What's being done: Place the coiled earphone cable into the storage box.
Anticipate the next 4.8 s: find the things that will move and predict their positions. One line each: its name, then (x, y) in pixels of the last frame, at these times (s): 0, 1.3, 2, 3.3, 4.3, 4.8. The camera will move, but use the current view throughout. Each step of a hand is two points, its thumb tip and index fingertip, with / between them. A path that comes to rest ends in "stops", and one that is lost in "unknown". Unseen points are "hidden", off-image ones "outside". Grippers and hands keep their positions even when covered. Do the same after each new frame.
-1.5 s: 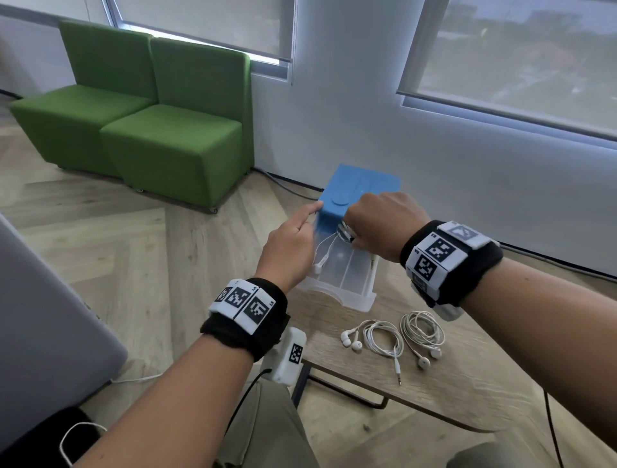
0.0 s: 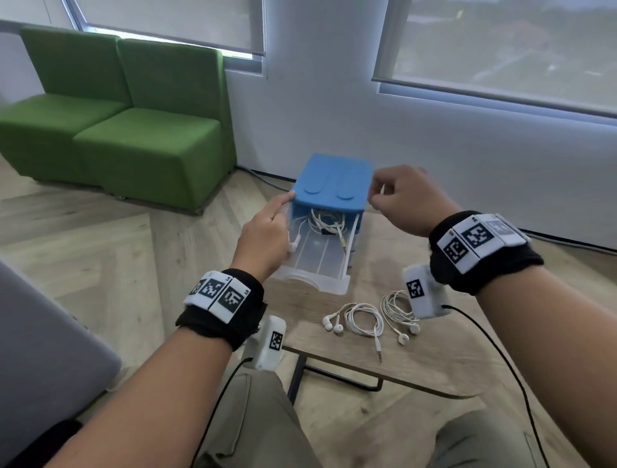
white coiled earphones: (398, 311) (405, 291) (333, 198) (316, 249) (322, 252) (322, 252)
right hand: (377, 196)/(372, 204) (407, 277)/(408, 273) (340, 187)/(340, 183) (328, 232)/(333, 240) (368, 316)/(365, 310) (370, 299)/(364, 296)

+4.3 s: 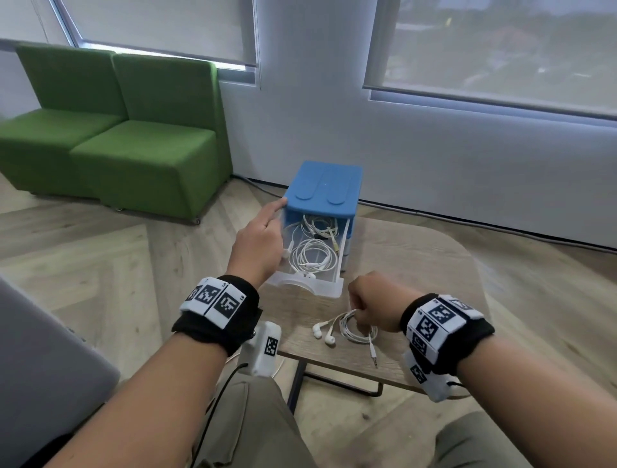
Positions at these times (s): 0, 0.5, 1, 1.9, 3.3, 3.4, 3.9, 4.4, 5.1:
white coiled earphones: (356, 327) (359, 321) (372, 258) (293, 241) hidden hidden hidden hidden hidden
clear plastic drawer: (311, 262) (311, 262) (311, 262) (311, 262) (316, 230) (315, 230) (317, 223) stops
left hand: (272, 220)/(294, 196) (269, 218)/(289, 196) (271, 217)/(292, 197) (262, 201)/(289, 200) (294, 226)/(294, 192) (292, 234)/(298, 190) (295, 220)/(296, 184) (290, 218)/(299, 185) (286, 216)/(299, 186)
right hand: (362, 320)/(359, 314) (363, 302)/(356, 299) (378, 237)/(373, 236) (300, 222)/(294, 220) (329, 222)/(345, 187) (330, 223)/(343, 188) (341, 225)/(344, 188) stops

